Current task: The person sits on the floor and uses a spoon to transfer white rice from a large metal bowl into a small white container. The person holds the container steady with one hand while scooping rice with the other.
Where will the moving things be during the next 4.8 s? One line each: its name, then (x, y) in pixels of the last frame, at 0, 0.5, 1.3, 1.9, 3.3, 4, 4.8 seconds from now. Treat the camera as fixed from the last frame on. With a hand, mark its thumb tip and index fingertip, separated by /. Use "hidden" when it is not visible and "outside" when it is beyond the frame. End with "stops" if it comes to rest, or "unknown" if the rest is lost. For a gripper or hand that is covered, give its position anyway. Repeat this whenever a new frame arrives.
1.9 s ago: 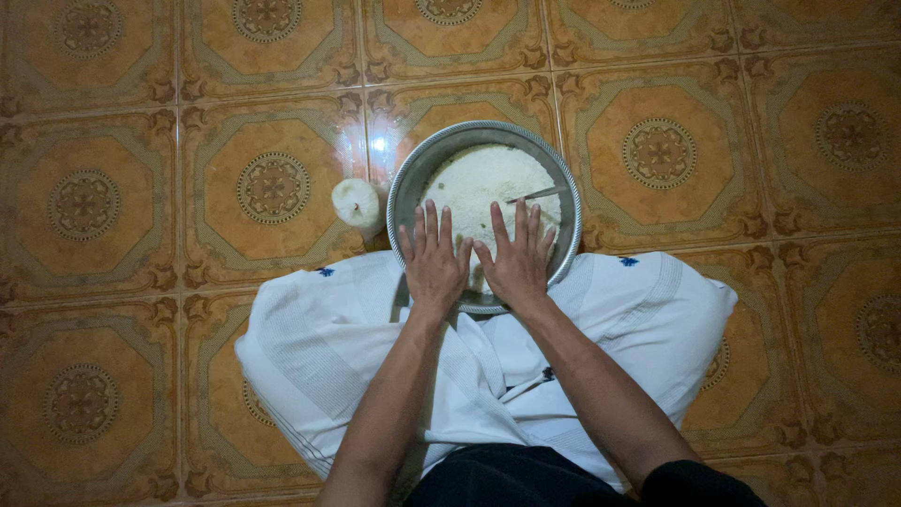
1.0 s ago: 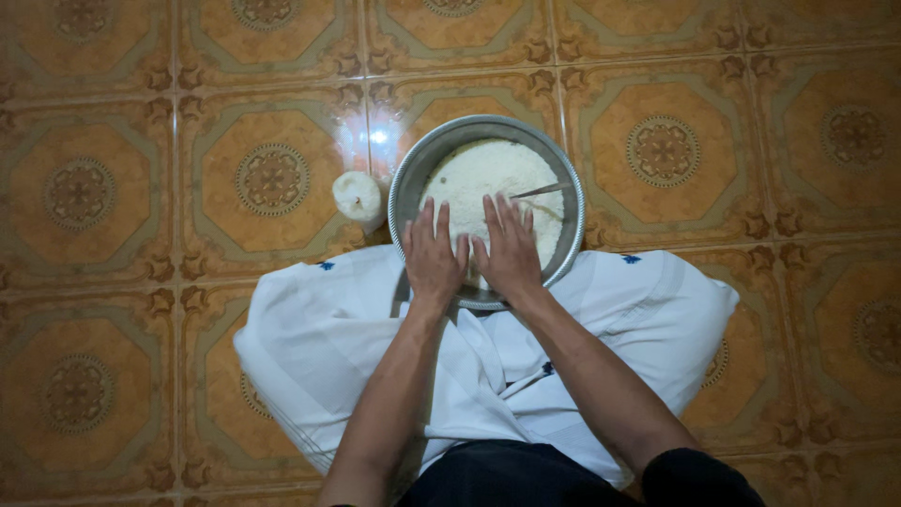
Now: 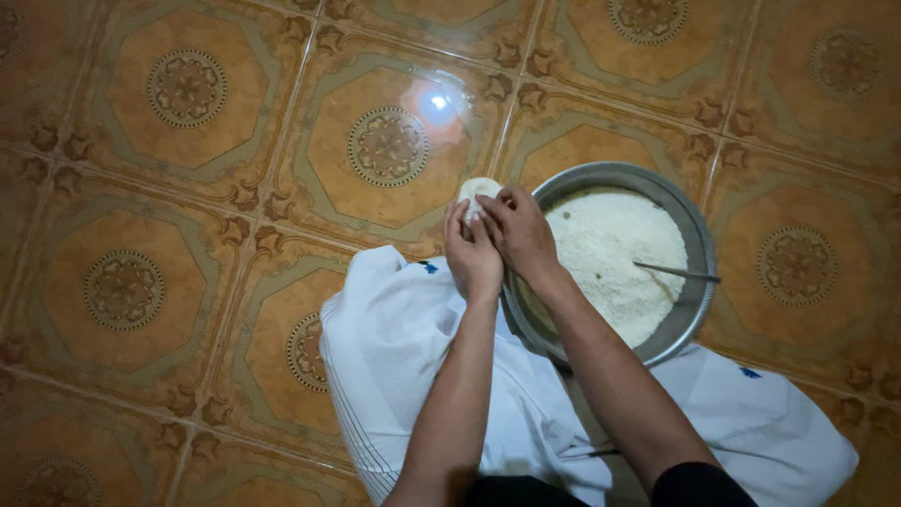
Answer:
small white plastic bag of rice: (479, 200) (475, 191) (583, 235) (571, 250) (566, 243) (564, 241) (558, 240)
left hand: (476, 215)/(466, 200) (487, 215)/(456, 200) (575, 269)/(528, 189) (552, 272)/(537, 227) (544, 250)/(545, 244) stops
right hand: (482, 219)/(481, 199) (492, 196)/(489, 193) (584, 219)/(585, 222) (558, 246)/(557, 243) (554, 247)/(552, 243) (562, 240)/(559, 240) (565, 233)/(561, 234)

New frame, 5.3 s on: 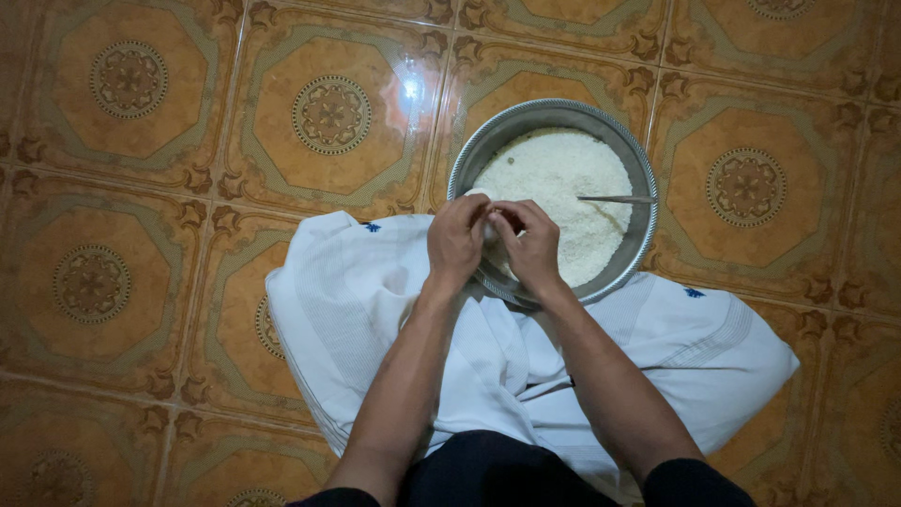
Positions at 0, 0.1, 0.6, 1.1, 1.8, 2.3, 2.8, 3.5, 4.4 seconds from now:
right hand: (494, 216)/(493, 204) (492, 216)/(493, 205) (490, 215)/(493, 203) (497, 203)/(496, 203) (504, 203)/(500, 204) (512, 195)/(508, 201) (515, 193)/(510, 199) (515, 197)/(509, 202) (526, 197)/(519, 202)

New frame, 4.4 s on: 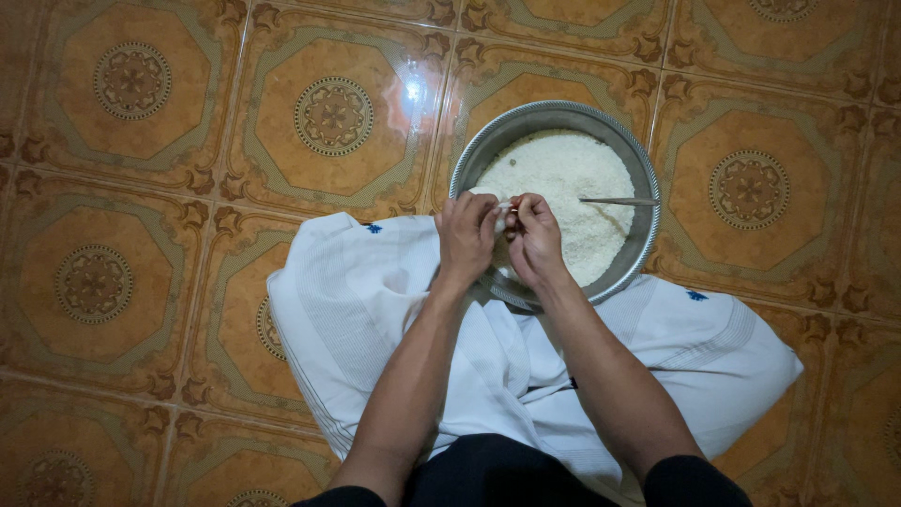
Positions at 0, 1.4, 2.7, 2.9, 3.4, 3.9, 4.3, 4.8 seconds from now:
left hand: (496, 211)/(496, 204) (540, 201)/(538, 198) (540, 196)/(542, 200) (538, 196)/(539, 200) (528, 194)/(528, 197) (548, 201)/(542, 177) (545, 200)/(552, 208) (512, 184)/(525, 189)
right hand: (528, 198)/(521, 203) (550, 206)/(550, 198) (545, 211)/(546, 206) (558, 207)/(556, 205) (606, 195)/(604, 196) (568, 205)/(567, 204) (576, 201)/(570, 203) (623, 196)/(617, 205)

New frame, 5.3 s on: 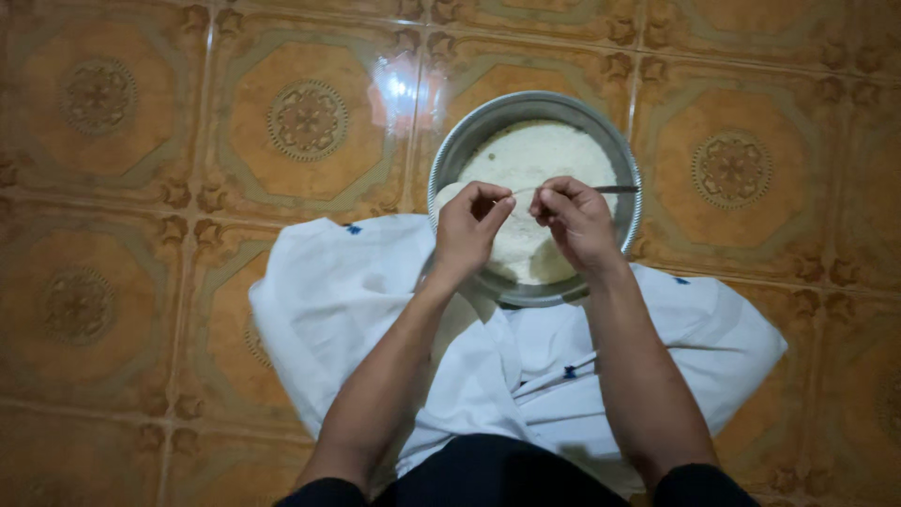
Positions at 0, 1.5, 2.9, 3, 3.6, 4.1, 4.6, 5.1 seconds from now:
small white plastic bag of rice: (455, 206) (455, 206) (473, 194) (475, 194) (477, 196) (475, 194) (482, 198) (490, 192)
thin red rubber band: (524, 194) (354, 120) (370, 131) stops
left hand: (511, 201)/(505, 196) (350, 143)/(355, 134) (486, 203)/(462, 190) (484, 200)/(460, 192) (461, 170)/(461, 174) (480, 187)/(443, 192) (461, 182)/(453, 185) (482, 176)/(470, 177)
right hand: (547, 193)/(542, 192) (386, 127)/(364, 116) (493, 201)/(500, 169) (488, 200)/(498, 171) (496, 198)/(504, 195) (491, 191)/(497, 191) (510, 179)/(502, 195) (514, 177)/(505, 190)

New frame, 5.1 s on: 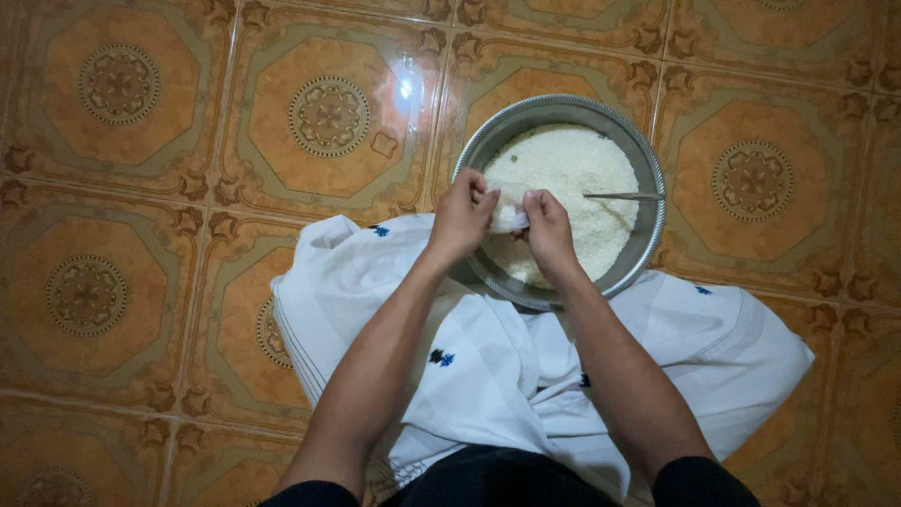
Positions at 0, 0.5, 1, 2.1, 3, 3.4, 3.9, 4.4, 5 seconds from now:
small white plastic bag of rice: (504, 210) (493, 204) (495, 205) (496, 206) (493, 202) (484, 202) (486, 202) stops
left hand: (496, 191)/(483, 192) (466, 176)/(466, 186) (467, 192)/(461, 182) (473, 176)/(473, 179) (481, 190)/(457, 210) (462, 202)/(451, 205) (462, 203)/(454, 202) (463, 188)/(465, 196) (470, 187)/(453, 171)
right hand: (529, 192)/(519, 205) (513, 222)/(524, 201) (532, 190)/(533, 201) (524, 193)/(529, 189) (510, 208)/(524, 191) (516, 214)/(522, 207) (513, 217)/(522, 208) (514, 198)/(507, 200) (517, 192)/(527, 184)

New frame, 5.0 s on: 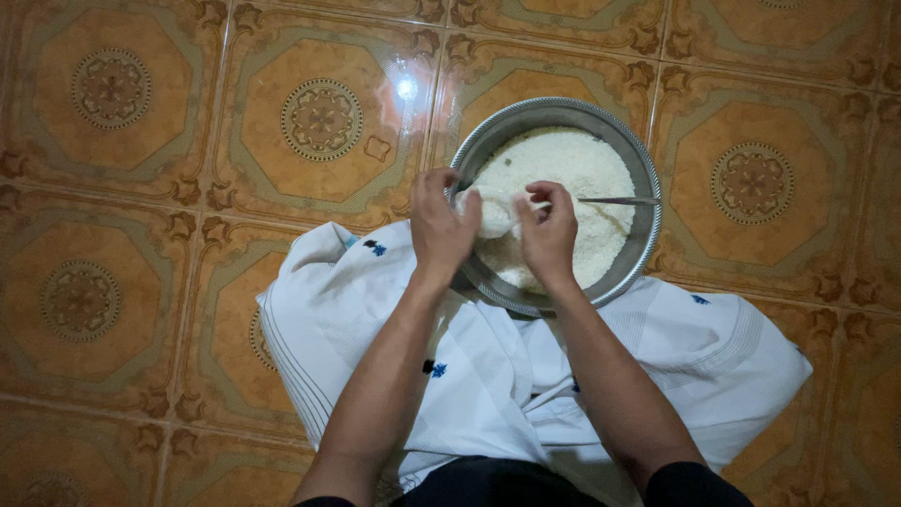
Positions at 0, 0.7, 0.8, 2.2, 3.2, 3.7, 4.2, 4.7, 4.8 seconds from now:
small white plastic bag of rice: (490, 214) (492, 214) (494, 212) (493, 208) (479, 214) (481, 213) (474, 216) stops
metal spoon: (617, 200) (617, 200) (617, 200) (617, 200) (596, 200) (574, 207) (543, 207) (526, 214) (533, 214)
left hand: (471, 193)/(454, 177) (478, 202)/(489, 186) (483, 213)/(487, 187) (482, 219)/(481, 179) (475, 248)/(458, 185) (481, 248)/(456, 187) stops
right hand: (518, 198)/(528, 190) (510, 211)/(507, 194) (507, 214)/(509, 194) (510, 222)/(516, 194) (601, 194)/(591, 196) (598, 210)/(590, 206) (552, 213)/(545, 209) (545, 220)/(536, 216) (553, 219)/(544, 216)

